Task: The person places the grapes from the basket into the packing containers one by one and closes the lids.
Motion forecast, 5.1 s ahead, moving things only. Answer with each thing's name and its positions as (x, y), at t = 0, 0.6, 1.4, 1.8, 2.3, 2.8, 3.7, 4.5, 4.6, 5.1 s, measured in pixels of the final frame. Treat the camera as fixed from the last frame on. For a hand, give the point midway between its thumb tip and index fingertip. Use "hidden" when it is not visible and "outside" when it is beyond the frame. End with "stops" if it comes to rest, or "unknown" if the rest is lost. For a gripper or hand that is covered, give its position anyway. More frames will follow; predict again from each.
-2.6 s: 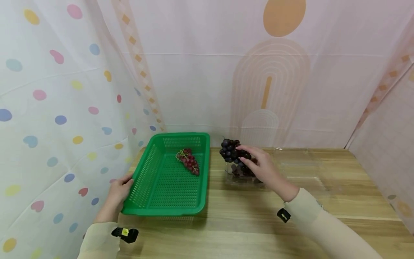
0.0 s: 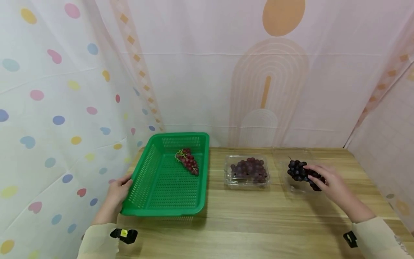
bunch of black grapes: (305, 174) (301, 182) (300, 184) (298, 184) (301, 184) stops
right hand: (295, 171) (292, 180) (290, 182) (289, 186) (294, 184) (293, 182) (282, 167) (226, 170) (221, 171) (204, 177)

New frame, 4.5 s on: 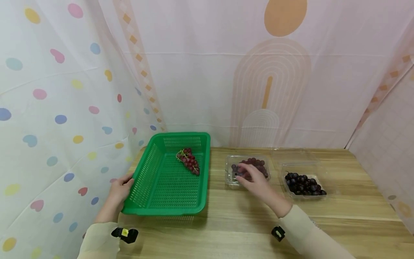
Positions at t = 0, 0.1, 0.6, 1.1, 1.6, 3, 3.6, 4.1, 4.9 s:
left hand: (125, 174) (125, 174) (125, 174) (125, 174) (130, 156) (178, 155) (179, 160) (175, 156) unknown
right hand: (226, 171) (222, 171) (205, 177) (195, 184) stops

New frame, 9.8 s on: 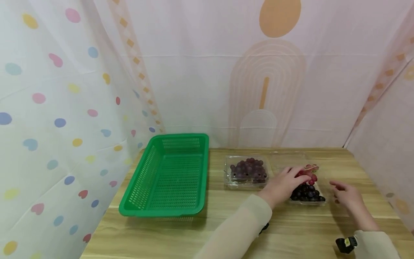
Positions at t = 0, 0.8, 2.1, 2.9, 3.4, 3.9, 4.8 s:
bunch of red grapes: (307, 175) hidden (312, 179) (318, 186) (314, 182) stops
right hand: (322, 183) (322, 183) (321, 183) (312, 177) (301, 180) (302, 182) (299, 178)

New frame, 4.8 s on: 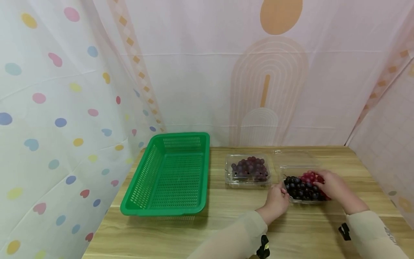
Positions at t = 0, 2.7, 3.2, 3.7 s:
clear plastic clamshell container: (302, 179) (306, 174) (309, 176) (310, 178)
right hand: (301, 176) (312, 156) (323, 148) (331, 153)

